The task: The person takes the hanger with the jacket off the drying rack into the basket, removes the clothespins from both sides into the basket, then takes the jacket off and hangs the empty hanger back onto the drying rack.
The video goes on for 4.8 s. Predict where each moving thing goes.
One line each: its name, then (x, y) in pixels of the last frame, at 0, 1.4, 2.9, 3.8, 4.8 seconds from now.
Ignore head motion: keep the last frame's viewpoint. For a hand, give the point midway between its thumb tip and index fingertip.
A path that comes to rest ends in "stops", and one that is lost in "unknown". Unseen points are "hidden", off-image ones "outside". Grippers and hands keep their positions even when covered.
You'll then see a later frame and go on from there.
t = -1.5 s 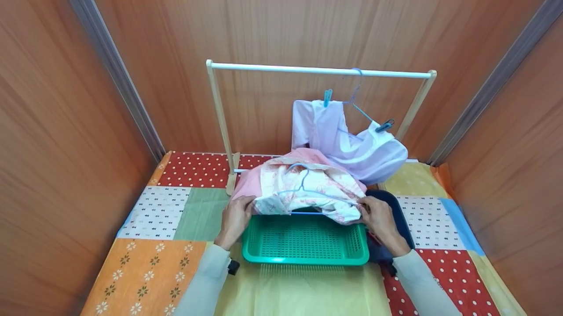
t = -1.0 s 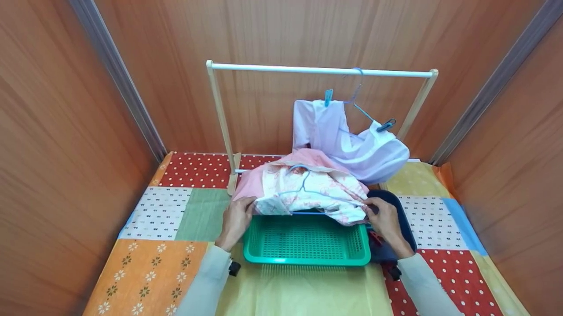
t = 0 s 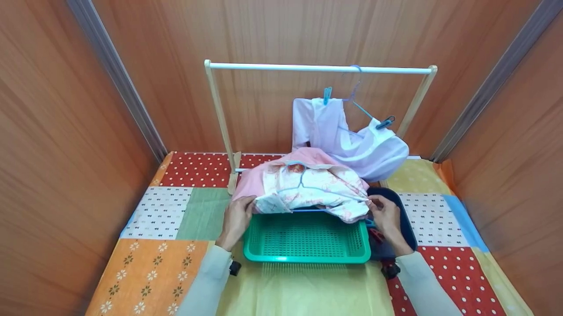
light blue wire hanger: (305, 193) (301, 189) (304, 193) (318, 193) (340, 189)
right hand: (363, 200) (356, 203) (353, 198) (374, 194) (404, 191)

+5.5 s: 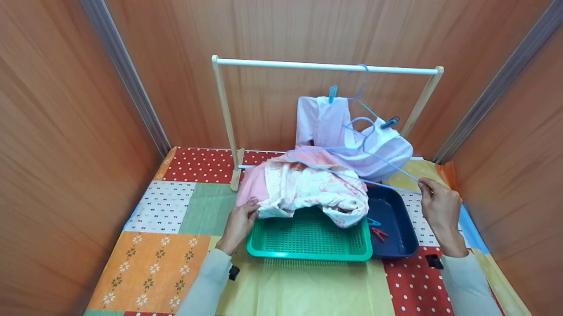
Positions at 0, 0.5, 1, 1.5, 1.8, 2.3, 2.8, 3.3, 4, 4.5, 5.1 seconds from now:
light blue wire hanger: (359, 161) (343, 139) (316, 108) (298, 101) (295, 95) (293, 95) (272, 97) (269, 103) (261, 102) stops
right hand: (417, 180) (399, 165) (370, 140) (355, 125) (350, 116) (341, 116) (322, 115) (317, 123) (329, 145) (358, 168) (361, 200)

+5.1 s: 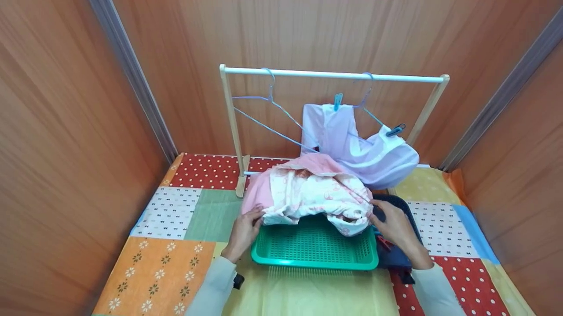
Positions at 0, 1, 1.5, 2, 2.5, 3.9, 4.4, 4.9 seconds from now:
pink jacket with floral lining: (308, 190) (309, 189) (308, 196) (308, 198) (309, 197) (309, 198) (311, 202) (308, 208)
left hand: (260, 214) (269, 214) (286, 245) (271, 211) (256, 188) (257, 183) (280, 198) (290, 231)
right hand: (366, 208) (354, 213) (327, 243) (350, 214) (355, 193) (353, 188) (338, 196) (324, 221)

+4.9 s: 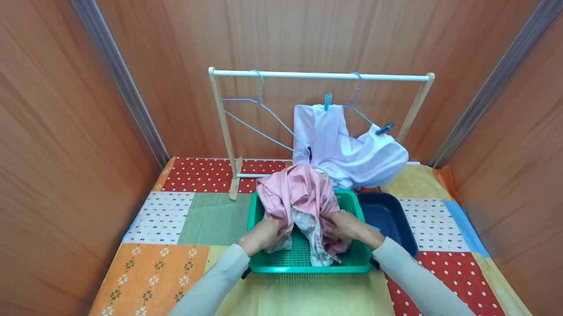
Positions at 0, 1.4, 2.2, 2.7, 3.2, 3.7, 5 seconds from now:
left hand: (284, 232) (272, 187) (266, 183) (270, 183) (286, 215) (286, 248) (269, 185)
right hand: (317, 221) (319, 181) (322, 181) (324, 181) (319, 205) (306, 234) (311, 185)

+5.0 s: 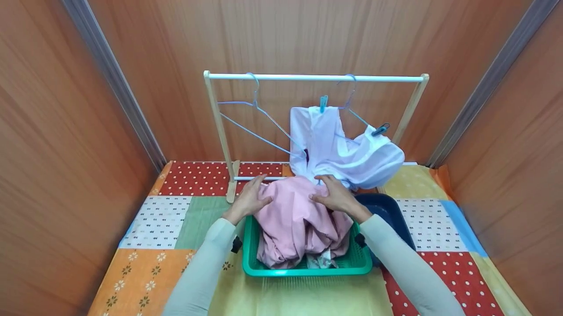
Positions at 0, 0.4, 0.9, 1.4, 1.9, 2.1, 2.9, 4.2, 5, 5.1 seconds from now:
left hand: (265, 187) (259, 187) (258, 191) (260, 186) (268, 193) (277, 212) (289, 259) (289, 197) (283, 198) (284, 196)
right hand: (308, 187) (306, 191) (309, 193) (315, 189) (317, 190) (313, 207) (313, 250) (304, 191) (308, 197) (310, 196)

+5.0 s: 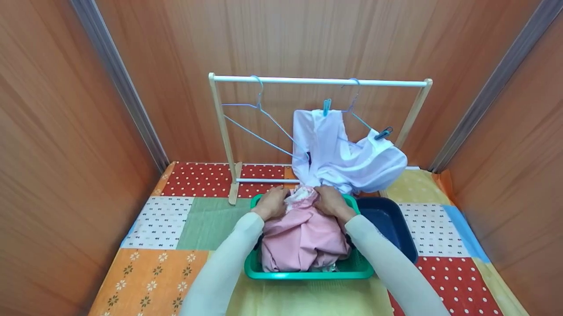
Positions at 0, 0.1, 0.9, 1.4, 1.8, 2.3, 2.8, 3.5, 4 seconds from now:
left hand: (285, 200) (286, 199) (293, 220) (289, 244) (298, 247) (299, 260) (298, 258) (271, 224) (247, 231)
right hand: (310, 200) (311, 199) (316, 203) (308, 233) (304, 242) (303, 251) (305, 250) (319, 228) (332, 208)

